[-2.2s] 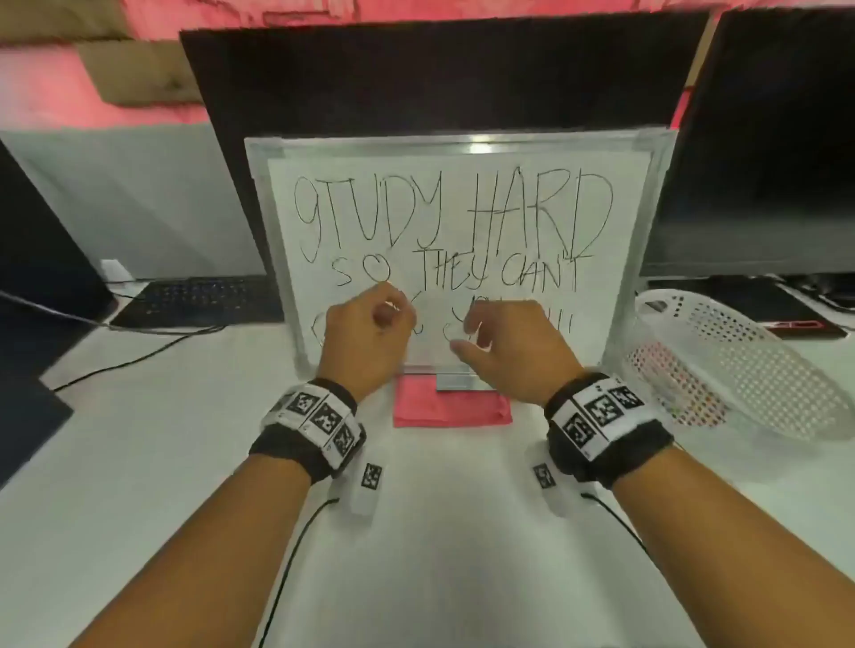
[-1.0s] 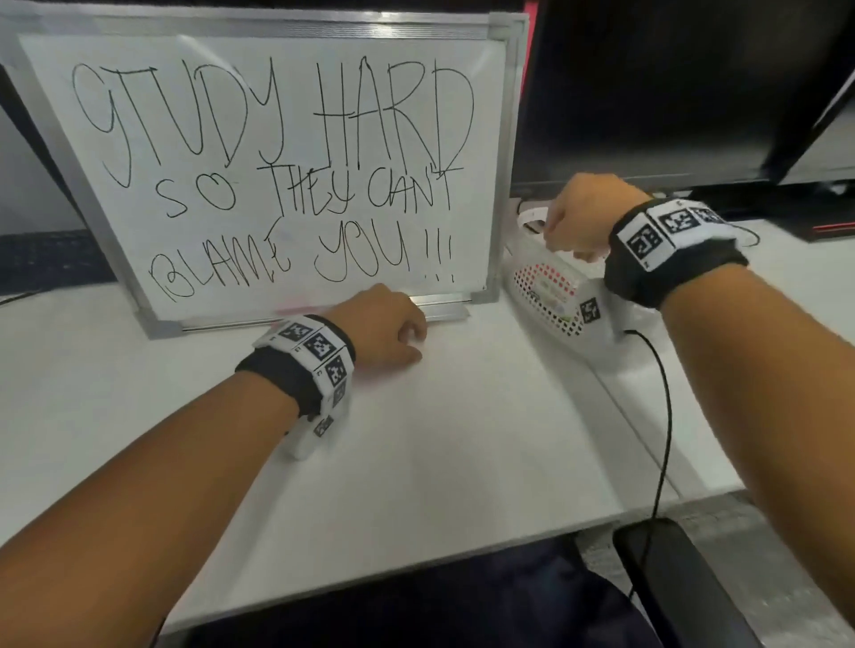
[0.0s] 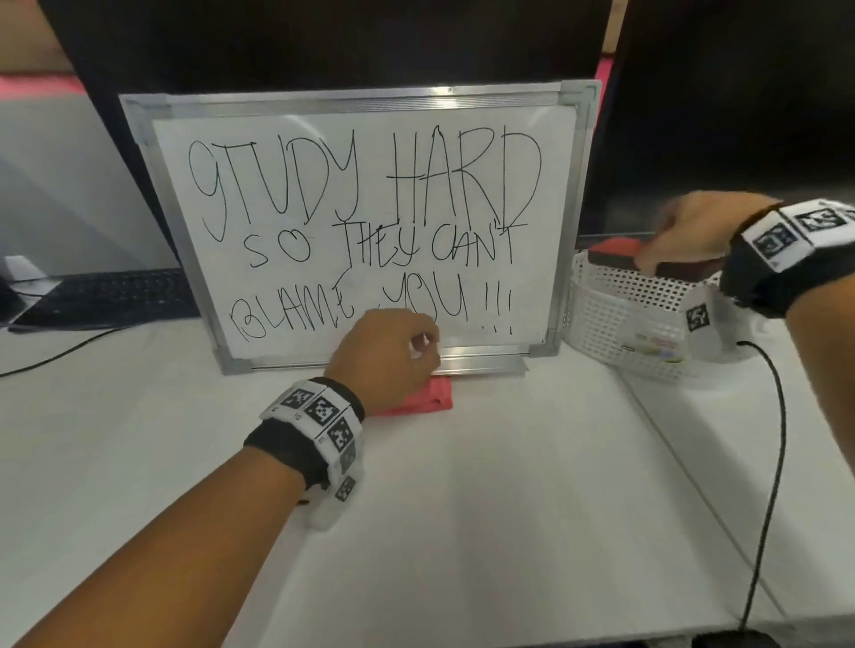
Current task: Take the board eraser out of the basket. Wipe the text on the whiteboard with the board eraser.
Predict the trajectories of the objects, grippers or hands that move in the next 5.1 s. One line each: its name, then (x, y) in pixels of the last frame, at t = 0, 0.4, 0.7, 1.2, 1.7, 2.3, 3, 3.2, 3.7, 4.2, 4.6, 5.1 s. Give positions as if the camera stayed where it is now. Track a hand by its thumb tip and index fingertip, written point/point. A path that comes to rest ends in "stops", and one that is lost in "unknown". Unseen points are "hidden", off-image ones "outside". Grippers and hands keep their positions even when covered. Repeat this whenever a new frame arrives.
red board eraser: (648, 258) (454, 290) (374, 325) (332, 341) (241, 336) (249, 336) (267, 354) (264, 348) (286, 350) (285, 351) (276, 342) (270, 337)
left hand: (433, 345)/(436, 348) (278, 302)/(267, 289) (205, 307)/(177, 299) (202, 307)/(237, 316) (200, 318)/(235, 330) stops
right hand: (638, 277)/(658, 253) (450, 339)/(473, 282) (382, 362)/(397, 309) (364, 360)/(340, 316) (289, 337)/(255, 319) (295, 339)/(268, 325) (309, 359)/(278, 339) (306, 356)/(276, 334) (323, 362)/(291, 333) (319, 367)/(288, 335) (311, 362)/(287, 326) (304, 361)/(281, 324)

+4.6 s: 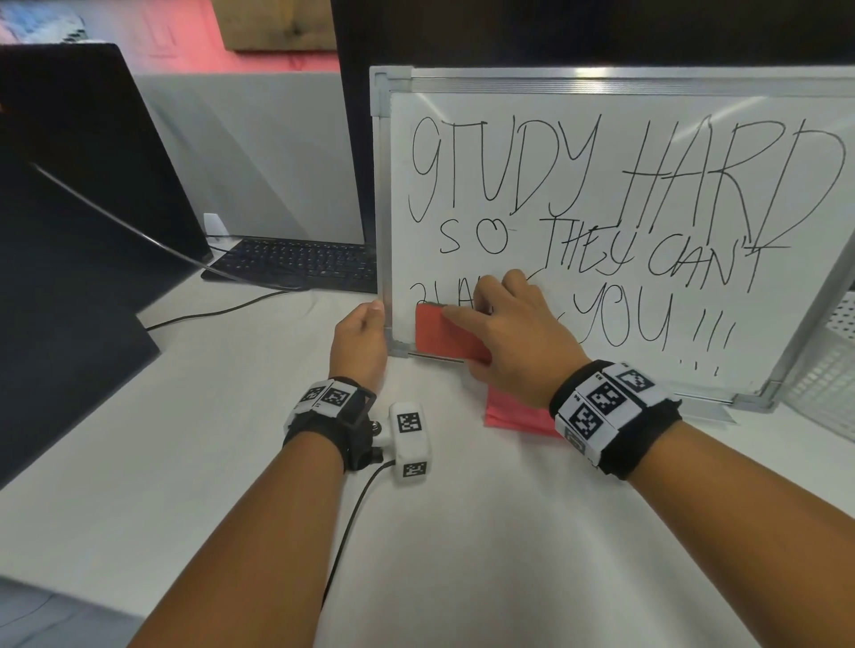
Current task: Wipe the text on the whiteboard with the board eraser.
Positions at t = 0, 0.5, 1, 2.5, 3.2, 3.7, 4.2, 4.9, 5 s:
red board eraser: (450, 333) (446, 327) (443, 310) (449, 326) (521, 366) (702, 438) (720, 435) (722, 410) (720, 427)
left hand: (377, 298)/(396, 314) (377, 297)/(394, 317) (376, 299)/(395, 321) (375, 298)/(387, 325) (385, 297)/(369, 294) (619, 421)/(602, 429) (636, 410)/(634, 404) (627, 400)/(634, 394) (625, 400)/(635, 394)
right hand: (477, 359)/(459, 317) (470, 357)/(453, 314) (460, 343)/(452, 295) (469, 355)/(456, 314) (507, 402)/(548, 369) (659, 434)/(718, 417) (680, 418)/(736, 412) (684, 387)/(747, 386) (682, 397)/(739, 400)

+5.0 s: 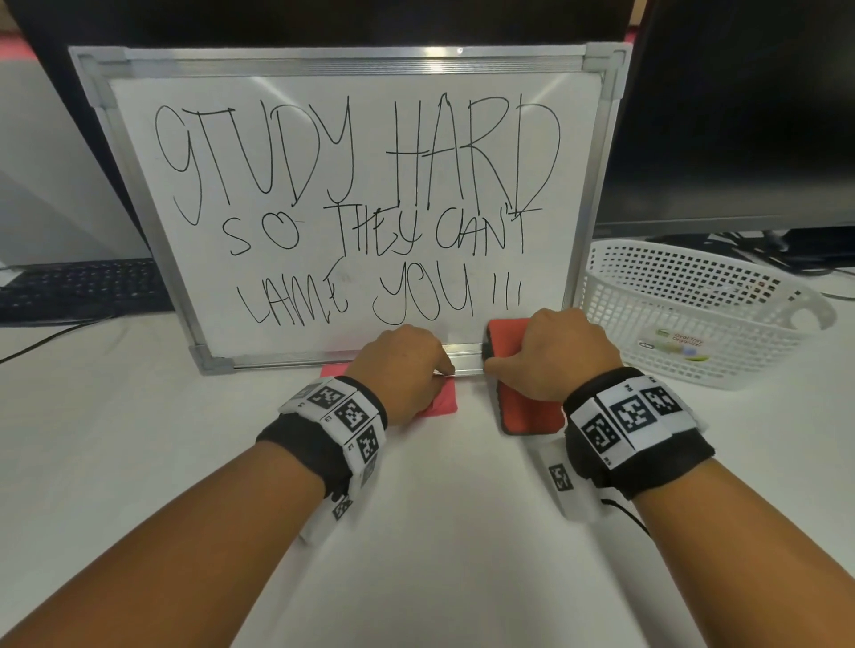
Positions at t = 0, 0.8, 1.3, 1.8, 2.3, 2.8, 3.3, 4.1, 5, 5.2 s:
red board eraser: (518, 377) (526, 375) (518, 371) (515, 362) (510, 346) (503, 320) (482, 350) (451, 342) (415, 336) (416, 354)
left hand: (446, 370)/(458, 362) (441, 369)/(456, 365) (439, 374)/(455, 367) (437, 372)/(454, 369) (439, 371)/(457, 366) (439, 372)/(457, 368) (429, 373)/(430, 370) (397, 377)/(406, 377) (392, 402)/(387, 376) (387, 398)/(384, 379)
right hand: (485, 358)/(531, 350) (490, 364)/(538, 339) (490, 357)/(512, 322) (487, 348)/(510, 312) (485, 337)/(509, 291) (485, 322)/(508, 274) (461, 346)/(482, 298) (433, 346)/(450, 296) (397, 345)/(418, 306) (395, 351)/(419, 316)

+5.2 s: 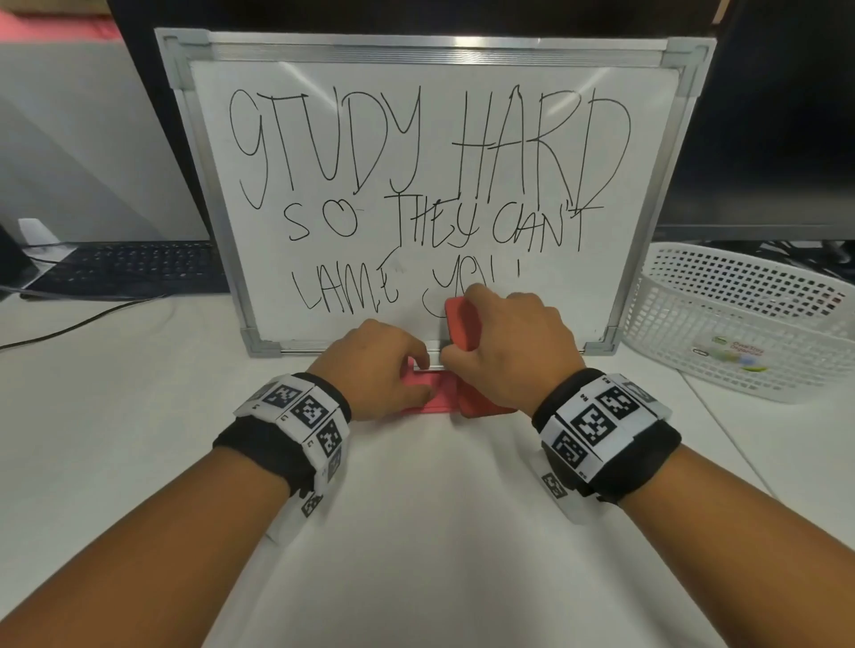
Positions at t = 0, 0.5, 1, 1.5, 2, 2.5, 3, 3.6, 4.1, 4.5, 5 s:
red board eraser: (468, 347) (468, 345) (483, 326) (508, 328) (492, 318) (445, 321) (424, 326) (402, 319) (409, 320) (346, 322) (330, 320)
left hand: (437, 390)/(430, 371) (406, 370)/(409, 373) (401, 363)/(412, 369) (396, 360)/(407, 365) (374, 356)/(384, 356) (355, 349)/(364, 355) (347, 347)/(354, 353) (283, 296)/(242, 251) (267, 281)/(197, 225) (266, 290)/(198, 233) (266, 293)/(207, 236)
right hand: (448, 343)/(471, 310) (450, 345)/(482, 317) (483, 365)/(485, 307) (526, 354)/(502, 301) (498, 356)/(488, 300) (469, 350)/(441, 304) (447, 352)/(422, 309) (426, 349)/(402, 304) (435, 350)/(413, 307) (377, 337)/(349, 307) (364, 334)/(339, 310)

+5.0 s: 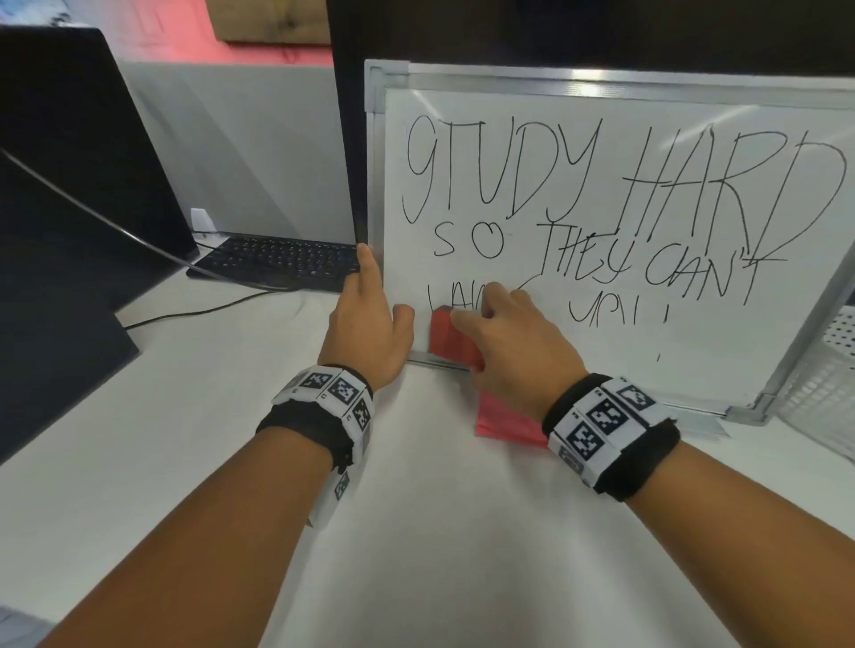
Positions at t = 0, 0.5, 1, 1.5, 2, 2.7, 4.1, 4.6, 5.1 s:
red board eraser: (457, 338) (474, 345) (429, 333) (433, 326) (465, 323) (449, 314) (531, 322) (548, 332) (535, 327)
left hand: (401, 303)/(360, 244) (395, 306)/(361, 248) (395, 306)/(360, 247) (392, 307)/(361, 248) (389, 308)/(361, 248) (393, 311)/(364, 247) (449, 326)/(451, 312) (454, 335)/(462, 329) (508, 344)/(519, 304)
right hand: (488, 356)/(467, 329) (506, 363)/(486, 335) (457, 349)/(438, 320) (465, 350)/(447, 317) (492, 349)/(479, 314) (478, 336)/(463, 307) (546, 355)/(537, 302) (553, 358)/(556, 314) (543, 326)/(552, 312)

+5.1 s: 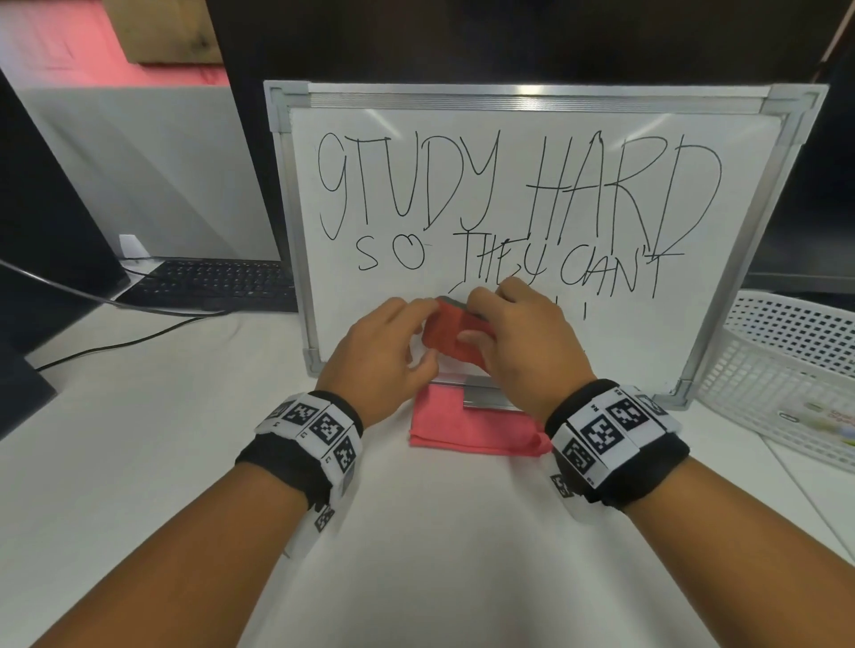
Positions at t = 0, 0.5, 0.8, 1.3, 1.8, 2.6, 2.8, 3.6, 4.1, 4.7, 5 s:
red board eraser: (458, 333) (499, 336) (504, 329) (511, 323) (515, 341) (547, 360) (543, 340) (540, 354) (539, 348) (501, 347) (504, 345)
left hand: (433, 352)/(441, 312) (470, 356)/(489, 289) (476, 353)/(474, 292) (484, 357)/(475, 299) (490, 370)/(488, 305) (494, 357)/(494, 304) (474, 342)/(483, 303) (470, 344)/(480, 321) (473, 350)/(480, 330) (523, 344)/(498, 292) (524, 381)/(507, 297)
right hand: (464, 331)/(473, 317) (502, 335)/(513, 321) (503, 357)/(518, 314) (557, 346)/(539, 304) (538, 372)/(538, 329) (559, 400)/(562, 341) (563, 383)/(564, 327) (547, 398)/(554, 343) (553, 395)/(556, 336) (492, 403)/(520, 355) (533, 398)/(543, 359)

